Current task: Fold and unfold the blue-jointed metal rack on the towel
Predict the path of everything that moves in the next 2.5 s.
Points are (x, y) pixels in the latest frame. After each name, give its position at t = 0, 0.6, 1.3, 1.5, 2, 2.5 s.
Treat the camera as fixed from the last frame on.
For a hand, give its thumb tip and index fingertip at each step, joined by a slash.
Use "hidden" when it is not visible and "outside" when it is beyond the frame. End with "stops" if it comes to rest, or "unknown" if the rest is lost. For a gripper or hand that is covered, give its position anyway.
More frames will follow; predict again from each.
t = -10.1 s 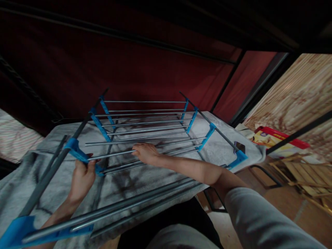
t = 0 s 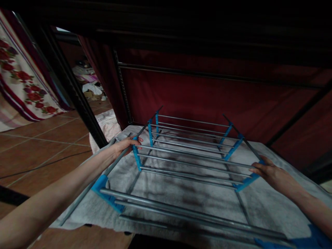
left hand: (143, 144)/(142, 141) (143, 145)/(143, 140) (137, 146)/(142, 139) (139, 146)/(142, 140) (142, 146)/(141, 140) (139, 138)/(142, 140)
right hand: (253, 169)/(251, 168) (253, 169)/(251, 168) (253, 169)/(251, 167) (253, 168)/(251, 167) (252, 169)/(250, 168) (236, 164)/(234, 154)

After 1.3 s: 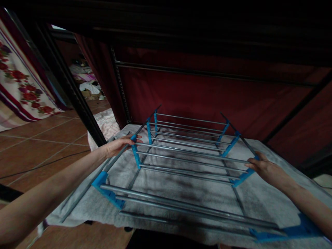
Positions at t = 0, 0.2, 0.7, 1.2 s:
left hand: (136, 144)/(140, 138) (138, 144)/(140, 138) (140, 143)/(139, 139) (137, 136)/(141, 138)
right hand: (248, 164)/(246, 162) (248, 164)/(247, 163) (247, 164)/(246, 163) (232, 159)/(230, 150)

